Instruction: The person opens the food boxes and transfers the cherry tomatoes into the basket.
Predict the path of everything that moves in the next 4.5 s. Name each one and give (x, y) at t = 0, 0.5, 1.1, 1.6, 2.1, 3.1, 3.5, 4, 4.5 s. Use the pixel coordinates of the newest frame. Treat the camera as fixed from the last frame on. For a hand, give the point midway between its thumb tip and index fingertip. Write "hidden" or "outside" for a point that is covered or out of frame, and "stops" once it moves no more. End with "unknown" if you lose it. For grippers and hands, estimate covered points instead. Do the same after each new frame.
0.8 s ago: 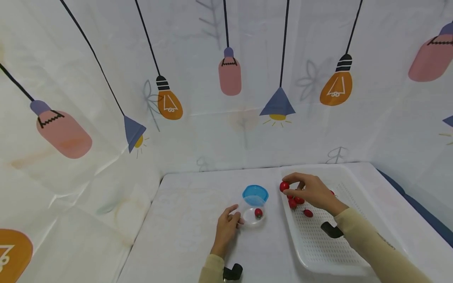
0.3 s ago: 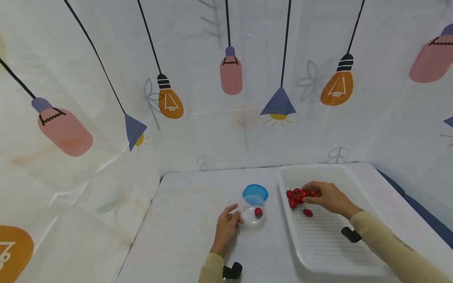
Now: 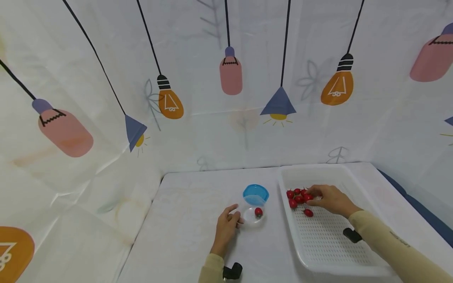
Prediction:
right hand: (310, 203) (311, 205) (303, 194) (279, 185) (255, 190) (253, 213) (255, 219) stops

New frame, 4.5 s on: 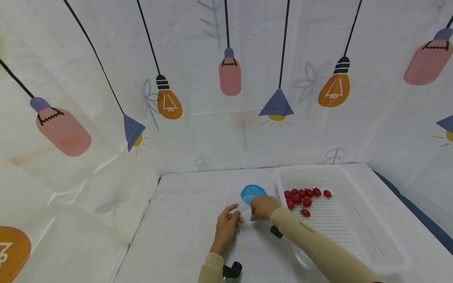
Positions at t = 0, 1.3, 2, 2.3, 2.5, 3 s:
red cherry tomato: hidden (257, 197) (269, 190) (282, 185) (292, 185) (315, 191)
right hand: (253, 221) (255, 205) (269, 193) (283, 187) (293, 186) (316, 196)

